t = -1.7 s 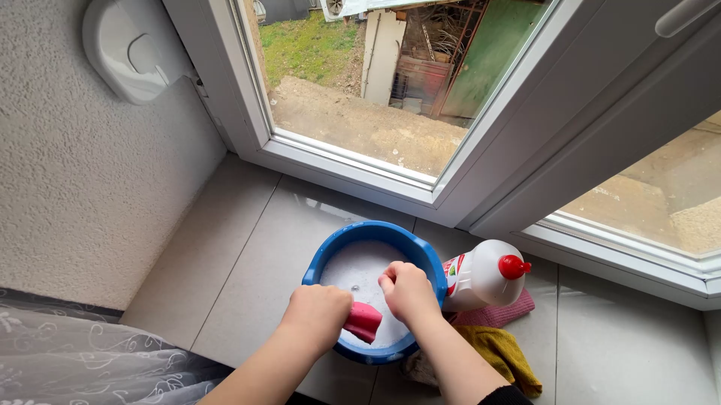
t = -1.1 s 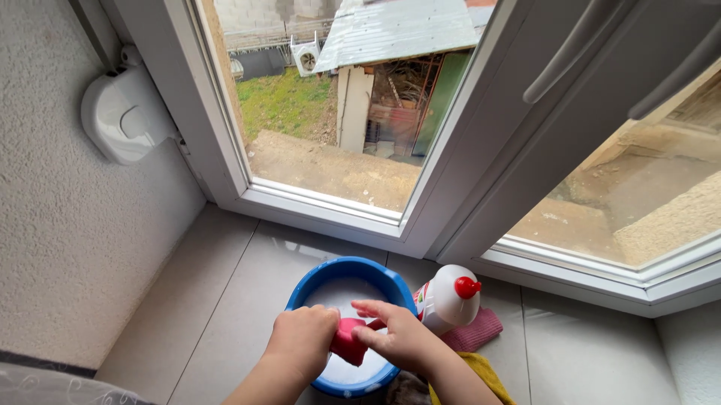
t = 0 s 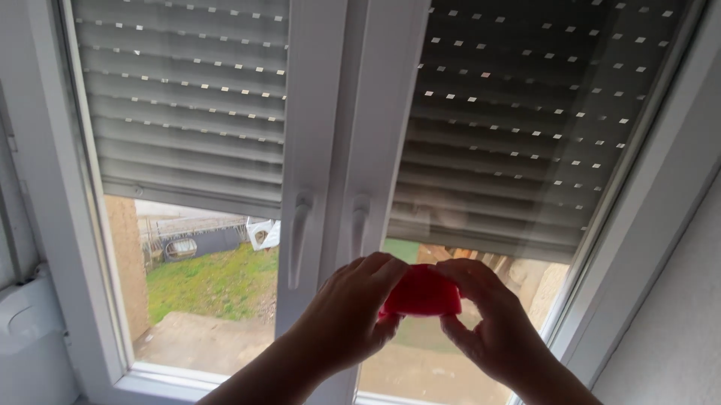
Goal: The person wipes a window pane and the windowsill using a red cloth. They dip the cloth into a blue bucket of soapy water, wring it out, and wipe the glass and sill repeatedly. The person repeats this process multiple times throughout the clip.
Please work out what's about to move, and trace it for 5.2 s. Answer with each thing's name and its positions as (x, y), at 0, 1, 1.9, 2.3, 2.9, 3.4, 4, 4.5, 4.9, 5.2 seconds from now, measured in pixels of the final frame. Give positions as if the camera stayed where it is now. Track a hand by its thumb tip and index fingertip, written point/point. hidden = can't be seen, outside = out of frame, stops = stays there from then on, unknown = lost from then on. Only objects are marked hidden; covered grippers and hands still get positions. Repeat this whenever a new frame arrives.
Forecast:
pink-red sponge with green scouring side: (420, 291) (510, 23) outside outside outside outside outside outside outside outside
left hand: (392, 318)/(409, 284) (477, 57)/(506, 23) (480, 23)/outside outside outside outside outside outside outside outside
right hand: (443, 315)/(433, 272) (510, 53)/(515, 25) (520, 18)/outside outside outside outside outside outside outside outside

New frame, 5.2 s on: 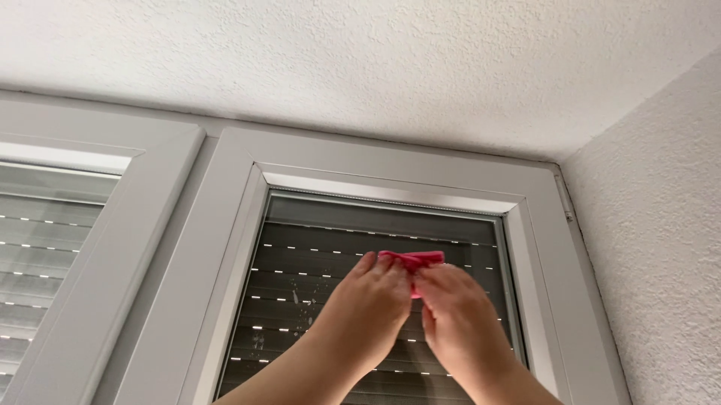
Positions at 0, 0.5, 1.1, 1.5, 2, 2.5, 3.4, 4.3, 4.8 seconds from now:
pink-red sponge with green scouring side: (412, 270) (433, 217) (481, 269) (436, 273) (440, 315) (357, 290) (307, 301) (316, 257) (310, 294)
left hand: (388, 298)/(405, 274) (430, 259)/(427, 222) (470, 302)/(480, 275) (419, 311)/(438, 273) (424, 339)/(436, 317) (329, 330)/(357, 298) (294, 341)/(318, 300) (300, 282)/(323, 262) (278, 331)/(302, 302)
right hand: (428, 300)/(410, 282) (455, 243)/(429, 224) (499, 294)/(495, 293) (451, 296)/(439, 285) (457, 336)/(437, 319) (377, 313)/(357, 294) (333, 328)/(308, 305) (338, 286)/(324, 280) (331, 329)/(311, 308)

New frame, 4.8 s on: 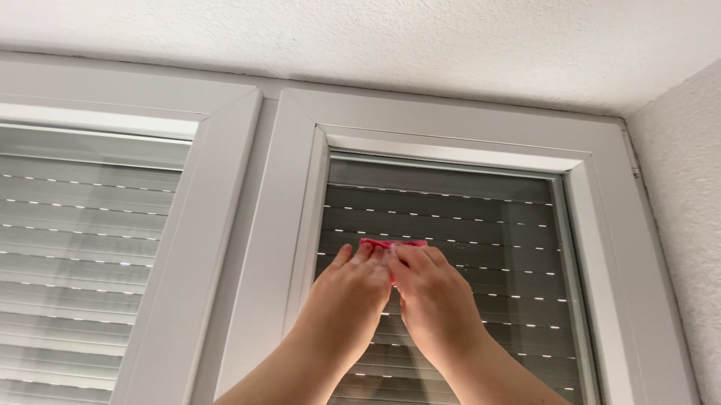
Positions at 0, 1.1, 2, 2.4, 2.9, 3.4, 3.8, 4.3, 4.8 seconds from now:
pink-red sponge with green scouring side: (392, 254) (391, 237) (523, 188) (559, 233) (567, 284) (582, 355) outside (554, 366) (531, 306)
left hand: (369, 287)/(387, 262) (381, 266)/(391, 234) (496, 221)/(520, 192) (535, 266)/(558, 239) (543, 317)/(565, 292) outside/(581, 357) outside (515, 343)/(523, 342) (520, 329)/(518, 308)
right hand: (411, 285)/(393, 267) (414, 263)/(391, 236) (546, 209)/(519, 193) (588, 261)/(555, 235) (595, 311)/(560, 280) (622, 392)/(588, 360) outside (555, 387)/(550, 339) (540, 323)/(526, 303)

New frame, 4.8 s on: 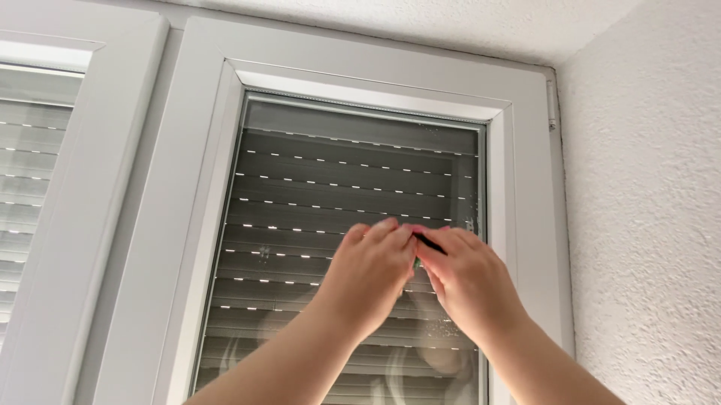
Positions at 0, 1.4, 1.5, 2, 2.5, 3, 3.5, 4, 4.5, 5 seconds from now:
pink-red sponge with green scouring side: (420, 245) (281, 286) (273, 257) (239, 265) (248, 269) (229, 283) (227, 211) (231, 207) (254, 116) (325, 145)
left hand: (408, 266)/(410, 247) (255, 314)/(276, 287) (241, 289)/(271, 257) (214, 299)/(238, 263) (221, 278)/(226, 274) (208, 296)/(221, 274) (201, 249)/(223, 209) (207, 248)/(225, 204) (244, 164)/(246, 123) (300, 176)/(324, 143)
right hand: (427, 261)/(414, 242) (302, 320)/(276, 287) (295, 295)/(267, 257) (259, 298)/(228, 266) (256, 268)/(248, 265) (246, 300)/(230, 280) (263, 247)/(233, 209) (256, 250)/(234, 207) (285, 151)/(263, 117) (353, 180)/(331, 145)

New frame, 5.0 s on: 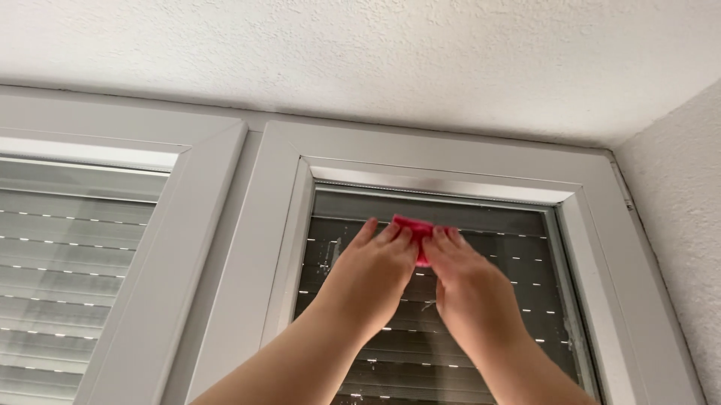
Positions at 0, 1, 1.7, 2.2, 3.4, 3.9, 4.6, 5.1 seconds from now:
pink-red sponge with green scouring side: (420, 239) (419, 304) (440, 310) (376, 345) outside outside outside outside
left hand: (396, 271)/(421, 237) (396, 335)/(408, 326) (415, 332)/(434, 325) (341, 380)/(366, 376) outside outside outside outside
right hand: (449, 273)/(426, 238) (433, 323)/(419, 320) (454, 332)/(440, 325) (404, 371)/(373, 364) outside outside outside outside

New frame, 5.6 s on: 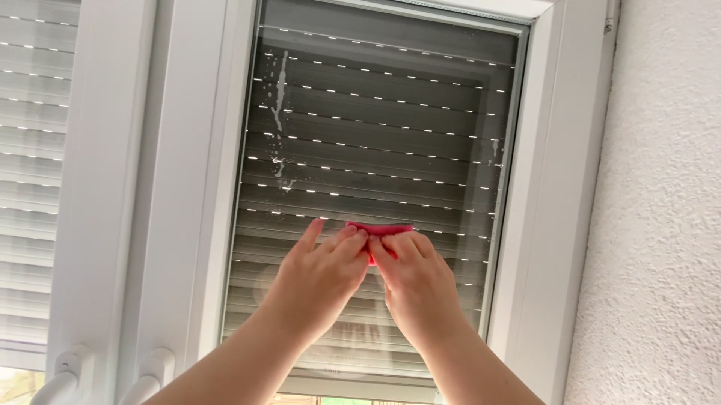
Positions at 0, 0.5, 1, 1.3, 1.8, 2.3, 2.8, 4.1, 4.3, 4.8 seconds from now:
pink-red sponge with green scouring side: (375, 240) (334, 294) (268, 173) (245, 224) (236, 333) (309, 283) (290, 355) (407, 335) (439, 361) (460, 321)
left hand: (344, 269)/(363, 251) (309, 323)/(323, 307) (248, 198)/(260, 191) (217, 242)/(230, 237) (211, 355)/(217, 359) (281, 312)/(290, 312) (268, 389)/(282, 372) (389, 367)/(395, 344) (414, 386)/(425, 369) (434, 347)/(445, 334)
right hand: (391, 264)/(371, 244) (344, 325)/(327, 299) (291, 201)/(269, 180) (263, 246)/(237, 229) (244, 363)/(222, 342) (317, 306)/(293, 288) (297, 380)/(282, 362) (414, 359)/(399, 338) (454, 392)/(431, 366) (467, 341)/(456, 323)

